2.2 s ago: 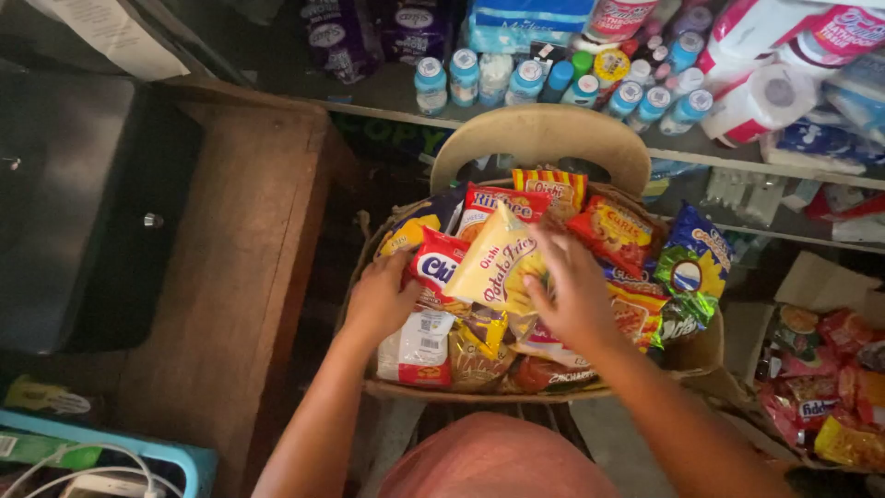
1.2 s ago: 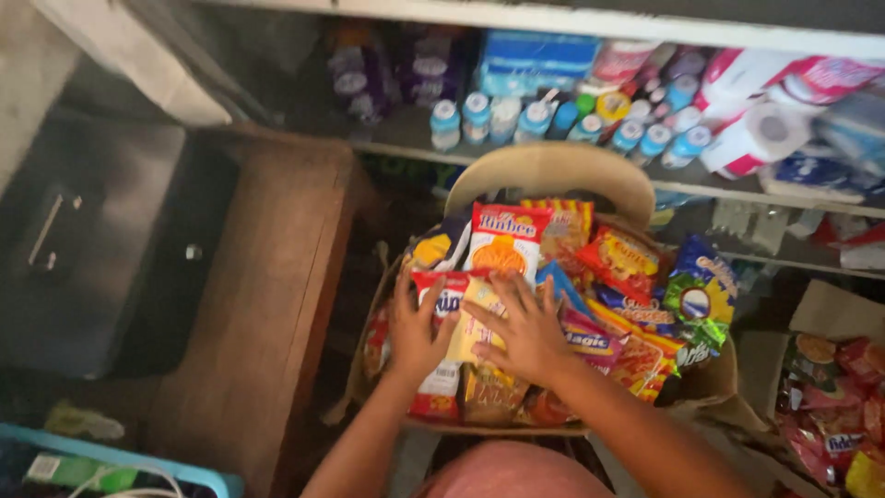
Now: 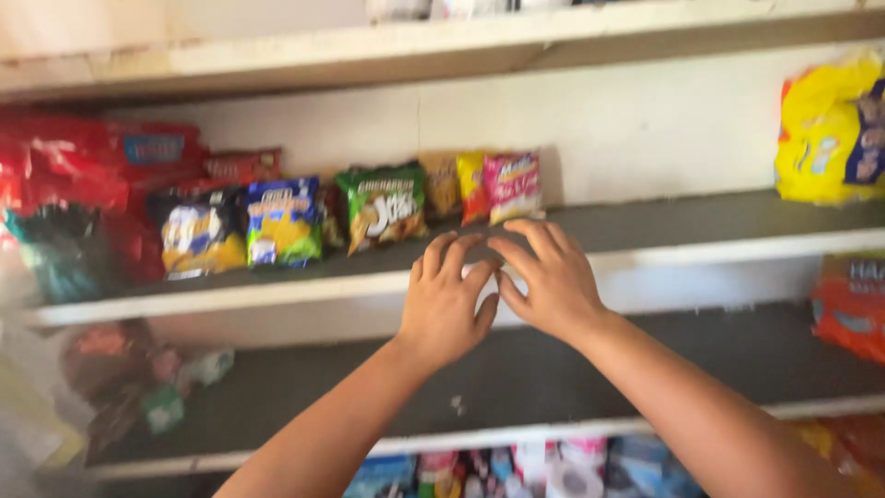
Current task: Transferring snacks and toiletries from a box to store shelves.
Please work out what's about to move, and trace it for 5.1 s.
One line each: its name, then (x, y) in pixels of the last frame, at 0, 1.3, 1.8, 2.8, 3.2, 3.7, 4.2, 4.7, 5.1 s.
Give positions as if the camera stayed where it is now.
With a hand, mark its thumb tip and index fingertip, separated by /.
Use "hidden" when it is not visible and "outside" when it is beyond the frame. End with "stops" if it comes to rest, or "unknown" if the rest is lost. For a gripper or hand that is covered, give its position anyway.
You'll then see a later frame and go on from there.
pink Magic Thin & Crispy bag: (513, 187) (512, 172) (520, 177) (554, 126) (550, 123) (547, 130) (555, 171) (488, 435) outside
yellow and orange Potato Fries bag: (472, 187) (483, 162) (470, 177) (499, 177) (504, 172) (472, 165) (426, 187) outside outside
left hand: (493, 300)/(493, 264) (493, 159)/(489, 145) (471, 163)/(457, 124) (488, 208)/(488, 183) (508, 211)/(501, 192) (456, 177)/(441, 178) (401, 219)/(397, 215) outside outside
right hand: (500, 273)/(494, 241) (534, 179)/(534, 133) (528, 177)/(537, 144) (562, 126)/(584, 102) (557, 121)/(577, 97) (555, 132)/(580, 106) (587, 149)/(614, 138) (543, 425)/(544, 400) outside

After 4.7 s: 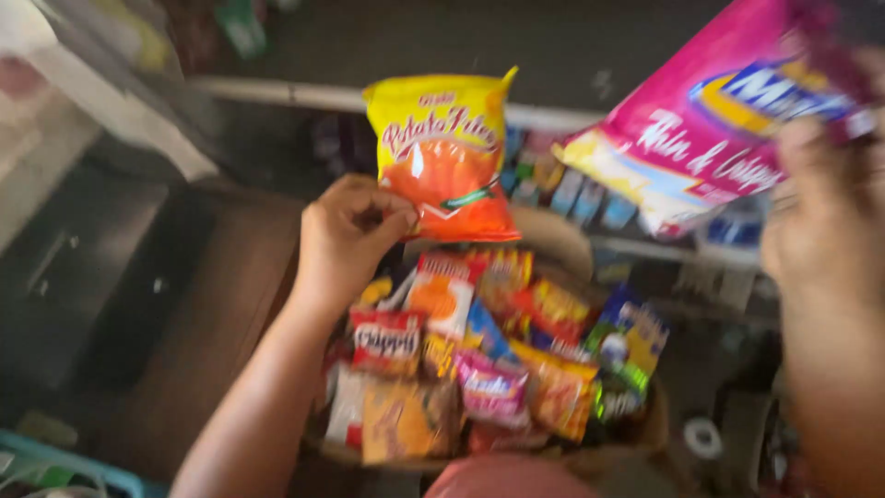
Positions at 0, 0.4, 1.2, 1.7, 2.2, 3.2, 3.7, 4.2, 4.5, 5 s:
pink Magic Thin & Crispy bag: (719, 125) (519, 348) (461, 374) (470, 371) (479, 369) stops
yellow and orange Potato Fries bag: (445, 156) (436, 334) (422, 348) (415, 350) hidden hidden hidden hidden hidden hidden
left hand: (406, 219)/(405, 211) (404, 367)/(406, 363) (437, 398)/(435, 339) (434, 395)/(431, 336) (457, 286)/(454, 232) outside outside outside outside outside
right hand: (805, 128)/(813, 98) (558, 324)/(559, 299) (463, 368)/(470, 328) (478, 341)/(485, 312) (487, 261)/(490, 228) outside outside outside outside outside

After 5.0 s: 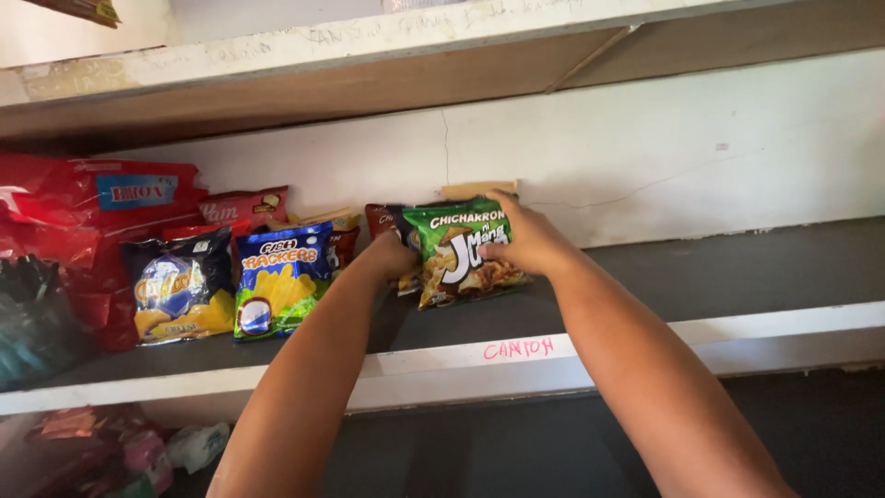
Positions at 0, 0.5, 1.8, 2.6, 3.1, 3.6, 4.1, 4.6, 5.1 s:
green Mang Juan chicharron bag: (467, 252) (461, 266) outside outside outside outside outside hidden hidden
navy and yellow Piattos bag: (409, 249) (408, 225) outside outside outside outside outside hidden hidden
left hand: (416, 259)/(410, 259) (403, 268)/(376, 233) outside outside outside outside outside (455, 380)/(456, 325) (482, 238)/(476, 210)
right hand: (482, 254)/(489, 193) (480, 272)/(492, 192) outside outside outside outside outside (496, 326)/(493, 313) (525, 231)/(535, 235)

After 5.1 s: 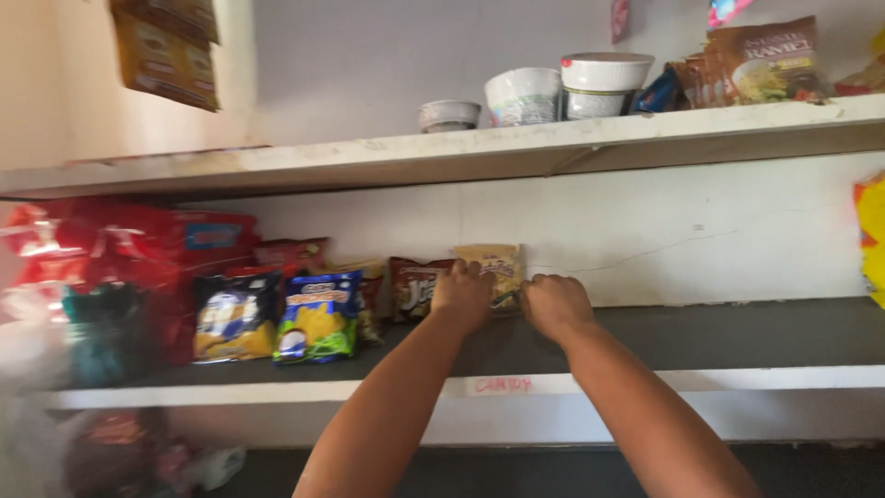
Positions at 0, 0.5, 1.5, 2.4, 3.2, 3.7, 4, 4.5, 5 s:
cream Oishi Potato Fries bag: (494, 277) (503, 273) (509, 279) (543, 299) (548, 287) (543, 289) (554, 303) outside outside
brown Mang Juan chicharron bag: (418, 288) (418, 288) (418, 288) (430, 291) (431, 289) (473, 304) (469, 338) outside outside
left hand: (490, 299)/(486, 277) (501, 286)/(519, 242) (501, 286)/(490, 257) (479, 256)/(468, 252) (443, 281)/(439, 263) (472, 290)/(473, 271) (460, 308)/(460, 288) outside outside
right hand: (523, 296)/(531, 299) (534, 305)/(529, 302) (530, 313)/(529, 300) (535, 293)/(546, 257) (543, 278)/(550, 243) (544, 283)/(553, 232) (559, 297)/(602, 260) outside outside

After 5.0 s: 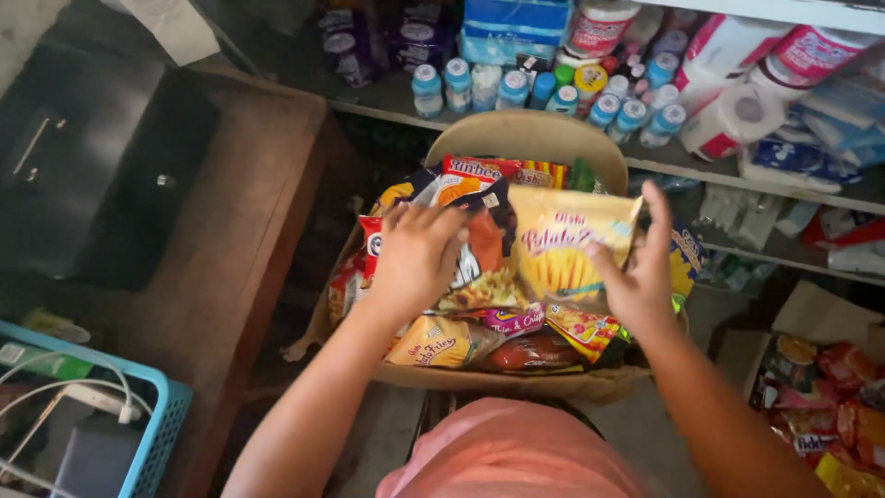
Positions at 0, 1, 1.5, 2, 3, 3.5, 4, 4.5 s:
cream Oishi Potato Fries bag: (570, 246) (571, 321) (571, 310) (572, 318) (601, 320) (577, 327) (575, 338) (575, 338)
brown Mang Juan chicharron bag: (470, 260) (505, 329) (504, 329) (496, 334) (479, 330) stops
blue and green crackers bag: (684, 260) (684, 260) (684, 260) (684, 260) (682, 293) (668, 285) (672, 291) (678, 301)
left hand: (461, 236)/(464, 219) (532, 328)/(533, 304) (527, 347)/(530, 315) (522, 347)/(524, 305) (620, 331)/(635, 272) (620, 316)/(611, 254) (633, 336)/(615, 263) (630, 334)/(619, 268)
right hand: (593, 246)/(648, 187) (570, 342)/(573, 298) (575, 359)/(566, 319) (570, 369)/(555, 334) (656, 340)/(682, 290) (637, 316)/(637, 273) (637, 315)/(647, 283) (633, 331)/(647, 289)

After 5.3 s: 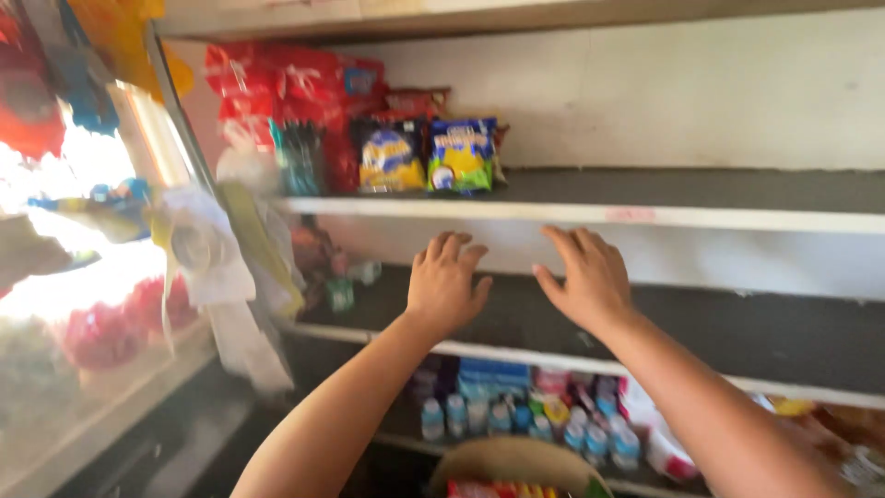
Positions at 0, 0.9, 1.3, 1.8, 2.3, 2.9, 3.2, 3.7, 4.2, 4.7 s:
blue Oishi Fish Crackers bag: (462, 154) (490, 159) (499, 158) (500, 157) (497, 160) (489, 206) (499, 364) outside outside outside
brown Mang Juan chicharron bag: hidden (451, 144) (463, 154) (464, 153) (457, 154) (421, 180) (436, 324) outside outside outside
left hand: (486, 283)/(482, 249) (466, 185)/(469, 148) (472, 175)/(451, 149) (470, 178)/(438, 140) (463, 175)/(433, 139) (390, 213)/(379, 166) (402, 355)/(387, 313) outside outside outside
right hand: (539, 268)/(548, 230) (504, 185)/(531, 172) (516, 188)/(537, 160) (518, 189)/(543, 158) (517, 192)/(541, 156) (497, 247)/(523, 207) (517, 403)/(532, 361) outside outside outside

